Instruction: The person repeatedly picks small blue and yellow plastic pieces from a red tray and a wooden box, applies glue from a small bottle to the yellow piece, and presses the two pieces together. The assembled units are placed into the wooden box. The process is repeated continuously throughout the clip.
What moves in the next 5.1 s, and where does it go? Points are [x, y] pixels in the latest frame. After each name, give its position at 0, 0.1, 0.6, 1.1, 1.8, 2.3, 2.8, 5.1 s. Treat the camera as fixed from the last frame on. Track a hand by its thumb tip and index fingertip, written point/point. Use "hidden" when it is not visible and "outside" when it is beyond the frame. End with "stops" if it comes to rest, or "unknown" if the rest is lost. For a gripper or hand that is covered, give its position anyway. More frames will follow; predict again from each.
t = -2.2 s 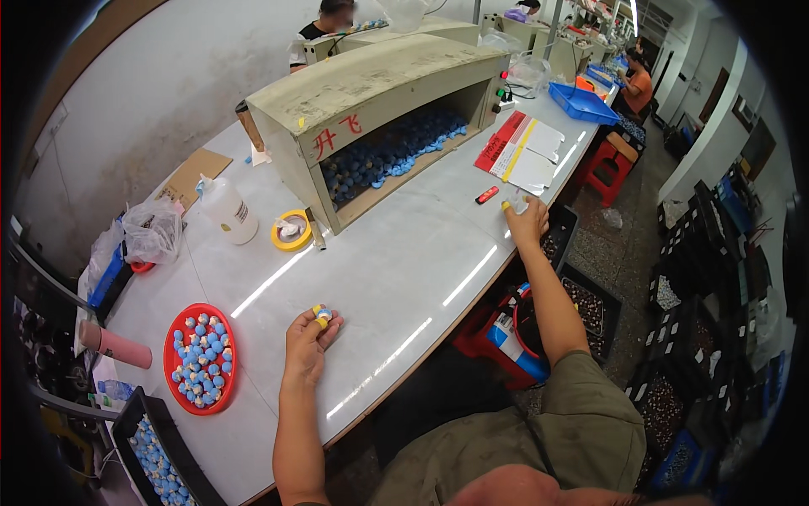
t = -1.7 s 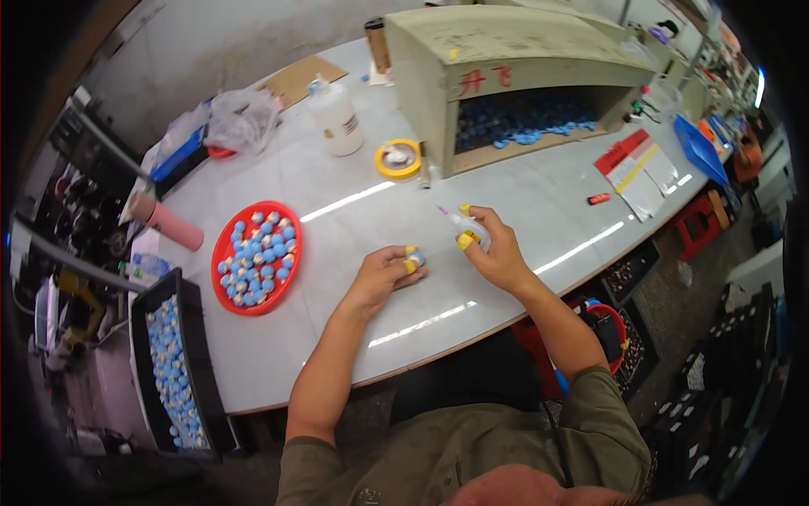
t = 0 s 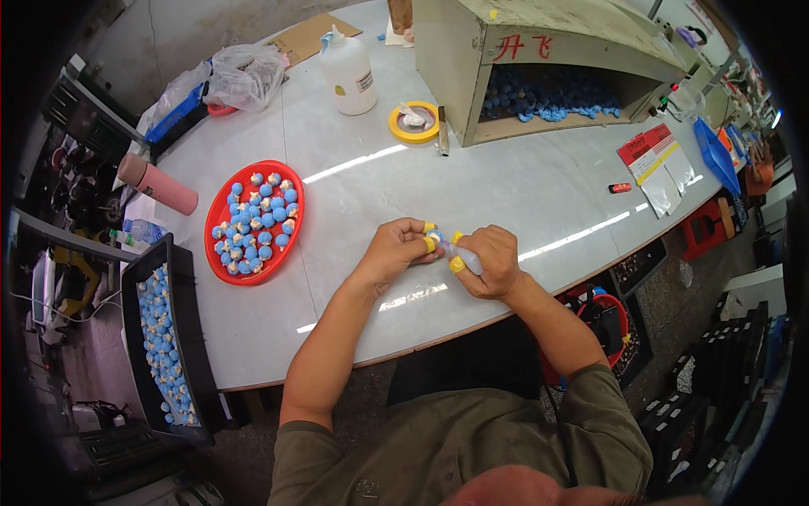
small clear glue bottle: [465, 258] [465, 258] [468, 256] [467, 254] [562, 208] [631, 209] stops
blue and cream toy head: [434, 239] [434, 238] [435, 241] [436, 241] [431, 230] [429, 232] [428, 232] [426, 214]
left hand: [434, 238]/[436, 233] [434, 239]/[436, 232] [437, 240]/[439, 234] [436, 241]/[439, 234] [426, 232]/[432, 224] [429, 236]/[429, 223] [426, 236]/[426, 223] [418, 217]/[420, 205]
right hand: [457, 258]/[462, 246] [456, 259]/[461, 247] [457, 256]/[463, 245] [458, 254]/[462, 243] [556, 213]/[562, 198] [623, 207]/[638, 207] [536, 134]/[535, 120] [437, 213]/[430, 199]

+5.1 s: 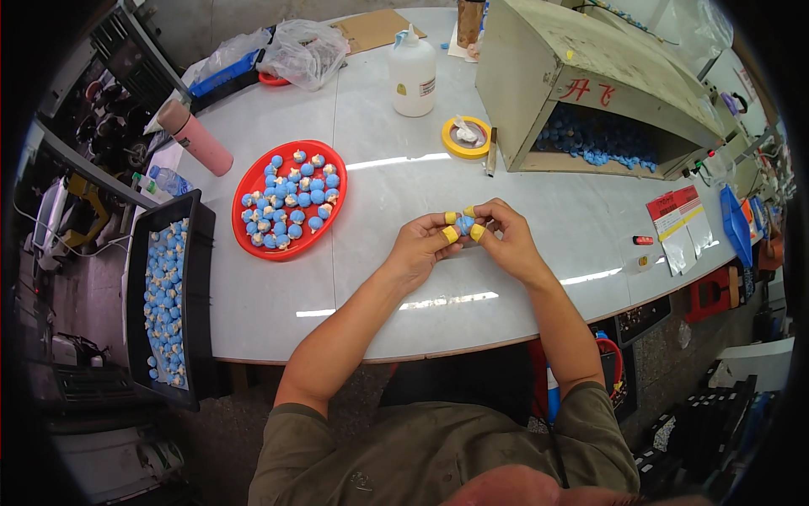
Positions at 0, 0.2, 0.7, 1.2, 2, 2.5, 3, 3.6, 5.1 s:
right hand: [474, 229]/[470, 214] [475, 232]/[471, 216] [475, 233]/[472, 220] [472, 232]/[470, 222] [461, 224]/[465, 235] [466, 224]/[471, 238] [467, 224]/[471, 236] [466, 221]/[462, 210] [467, 228]/[461, 221]

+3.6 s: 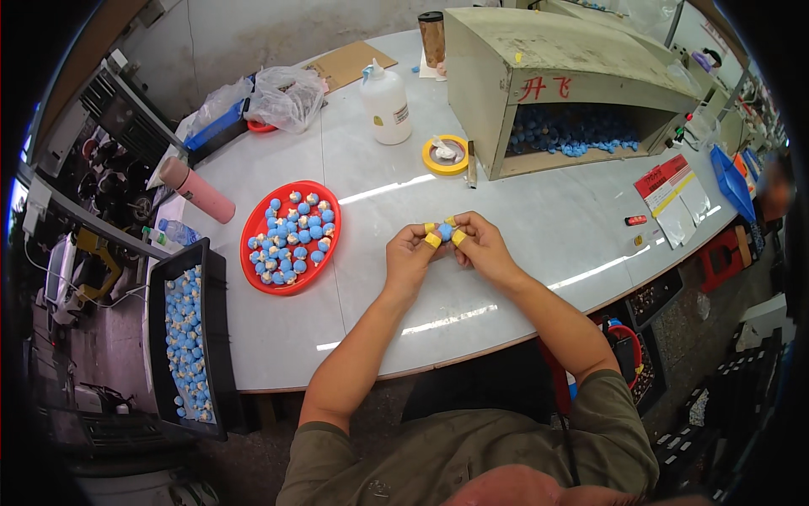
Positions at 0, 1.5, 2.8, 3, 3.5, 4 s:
left hand: [438, 231]/[439, 226] [440, 246]/[441, 239] [434, 235]/[444, 244] [435, 234]/[445, 243] [313, 226]/[324, 208] [399, 225]/[406, 217]
right hand: [454, 234]/[450, 225] [458, 241]/[452, 235] [455, 239]/[451, 240] [454, 238]/[450, 239] [464, 227]/[462, 225] [512, 175]/[511, 168]

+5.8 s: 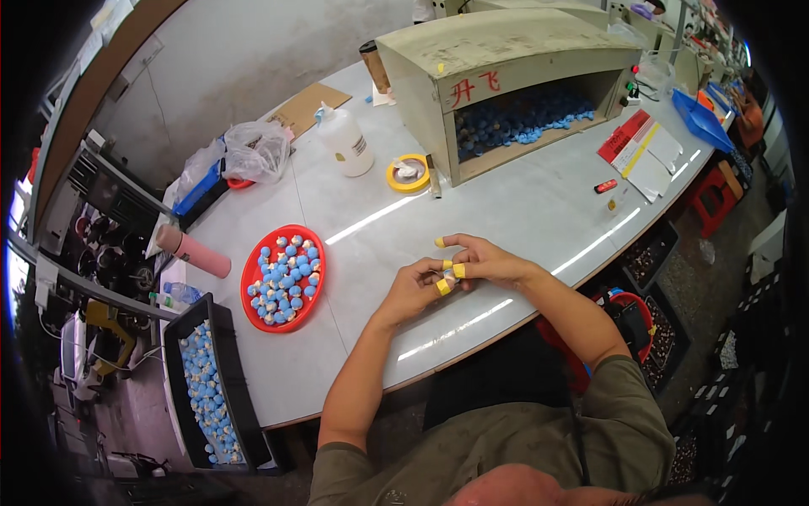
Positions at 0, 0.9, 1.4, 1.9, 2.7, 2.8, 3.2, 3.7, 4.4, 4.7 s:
small clear glue bottle: [612, 205] [584, 198] [476, 265] [476, 275] [468, 285] [468, 285] [467, 290] [468, 285] stops
blue and cream toy head: [450, 277] [433, 267] [443, 277] [447, 281] [442, 276] stops
left hand: [452, 283]/[452, 265] [432, 269]/[435, 261] [443, 280]/[446, 269] [445, 286]/[448, 274] [442, 279]/[444, 270] stops
right hand: [451, 271]/[438, 248] [573, 202]/[583, 196] [465, 273]/[464, 256] [465, 280]/[466, 267] [460, 287]/[462, 274] [461, 288]/[463, 275] [459, 292]/[460, 280] [461, 286]/[463, 275] [461, 286]/[463, 275] [465, 283]/[468, 271]

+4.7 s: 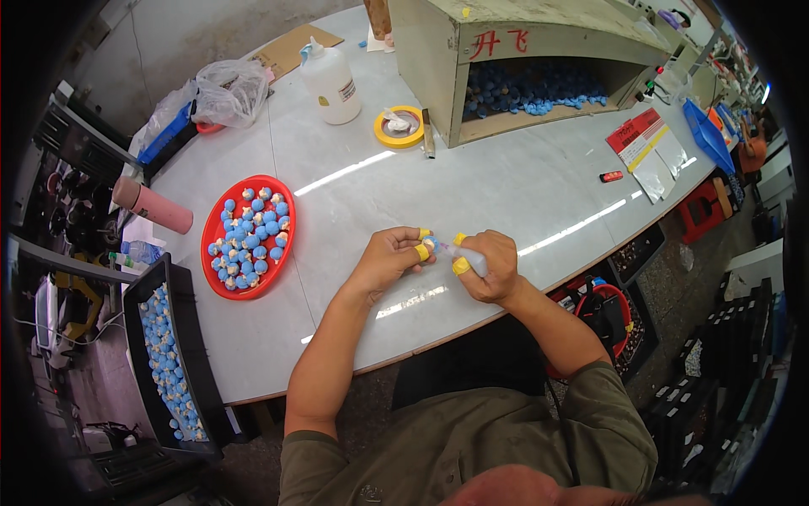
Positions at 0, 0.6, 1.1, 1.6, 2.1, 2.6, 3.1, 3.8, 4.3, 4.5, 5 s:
small clear glue bottle: [469, 259] [574, 204] [635, 197] stops
blue and cream toy head: [430, 244] [424, 238] [418, 237] [419, 239] [420, 238] [418, 239] [414, 221] stops
small blue plastic cap: hidden hidden hidden hidden hidden hidden [456, 163] [417, 209] [418, 211] stops
left hand: [428, 247]/[431, 237] [423, 244]/[422, 230] [420, 242]/[419, 229] [422, 246]/[421, 232] [423, 245]/[422, 232] [422, 244]/[421, 231] [418, 225]/[409, 215] [413, 217]/[411, 212] stops
right hand: [458, 259]/[463, 246] [568, 206]/[575, 196] [625, 193]/[641, 193] [544, 122]/[543, 107] [523, 96]/[516, 87] [512, 108]/[512, 101] [463, 165]/[460, 154] [424, 215]/[416, 197] [426, 218]/[417, 198] [429, 219]/[418, 199] [427, 222]/[419, 208]

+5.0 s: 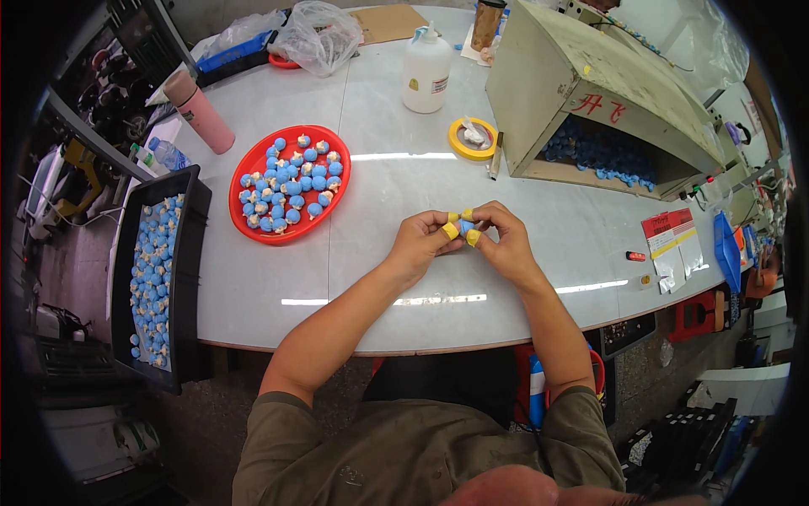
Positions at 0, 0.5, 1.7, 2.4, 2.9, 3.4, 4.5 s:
blue and cream toy head: [463, 230] [461, 225] hidden hidden [448, 211] [459, 225] [453, 231]
small blue plastic cap: [465, 226] [463, 222] hidden hidden [449, 207] [459, 223] [454, 229]
left hand: [456, 225]/[460, 221] [452, 218]/[456, 221] [468, 226]/[469, 231] [454, 226]/[456, 231] [446, 206]/[446, 206] [453, 224]/[455, 219] [448, 234]/[449, 227]
right hand: [471, 235]/[470, 220] [462, 229]/[466, 222] [475, 224]/[477, 235] [464, 225]/[468, 240] [463, 222]/[462, 219] [467, 225]/[463, 220] [466, 237]/[460, 227]

